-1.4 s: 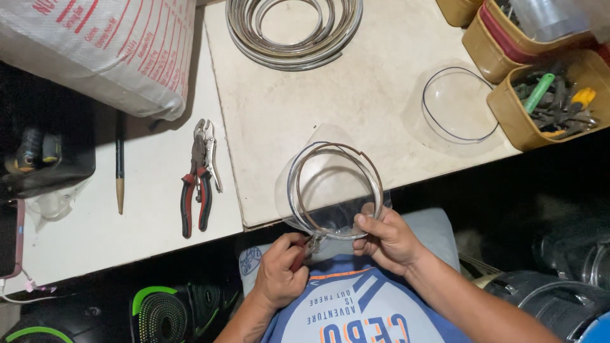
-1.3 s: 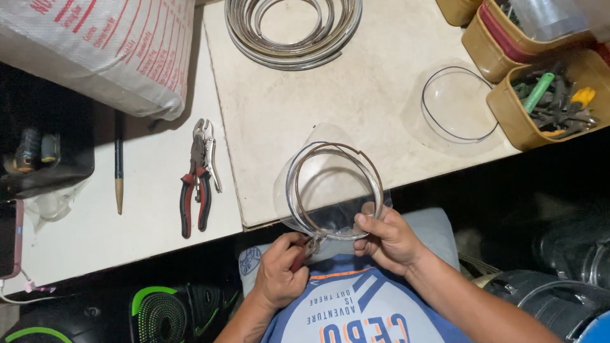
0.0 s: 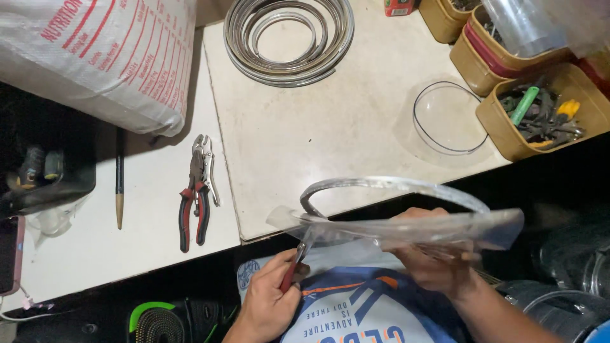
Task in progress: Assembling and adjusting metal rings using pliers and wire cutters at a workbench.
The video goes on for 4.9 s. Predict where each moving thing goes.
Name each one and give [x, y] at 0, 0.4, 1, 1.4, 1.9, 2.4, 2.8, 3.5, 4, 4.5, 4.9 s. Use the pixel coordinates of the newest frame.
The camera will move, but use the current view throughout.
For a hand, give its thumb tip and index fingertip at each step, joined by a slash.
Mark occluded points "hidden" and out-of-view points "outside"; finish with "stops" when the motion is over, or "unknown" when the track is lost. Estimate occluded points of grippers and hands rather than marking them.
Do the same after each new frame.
metal ring assembly with clear plastic: [396, 214] [357, 280] [349, 267] [341, 259] [336, 203] [335, 192] [332, 194] [335, 197] [334, 199] [337, 167] [338, 170]
red-handled slip-joint pliers: [295, 261] [283, 230] [244, 226] [258, 222] [253, 210] [293, 248] [301, 253] [304, 258] [302, 257] [275, 220] [248, 176]
left hand: [291, 284]/[307, 272] [308, 293]/[297, 260] [266, 252]/[274, 248] [290, 244]/[288, 245] [271, 219]/[274, 211] [283, 290]/[302, 267] [291, 288]/[307, 279] [288, 292]/[294, 293] [291, 286]/[288, 292] [276, 250]/[276, 238] [259, 204]/[247, 184]
right hand: [427, 220]/[378, 235] [378, 268]/[419, 270] [374, 252]/[401, 264] [371, 262]/[387, 261] [364, 228]/[369, 208] [362, 220]/[351, 215] [358, 226]/[343, 220] [361, 236]/[345, 229] [357, 236]/[343, 230] [324, 218]/[320, 202] [398, 191]/[403, 181]

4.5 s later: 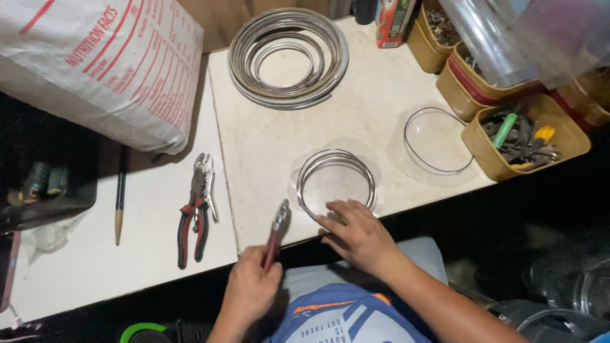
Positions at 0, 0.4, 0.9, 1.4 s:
metal ring assembly with clear plastic: [335, 185] [336, 188] [336, 186] [315, 174]
red-handled slip-joint pliers: [275, 235] [250, 193] [246, 205] [246, 205]
left hand: [275, 266]/[275, 255] [259, 220]/[248, 201] [309, 213]/[305, 200] [323, 225]/[323, 213]
right hand: [323, 234]/[320, 218] [394, 209]/[398, 199] [359, 248]/[360, 250] [352, 253]/[352, 253]

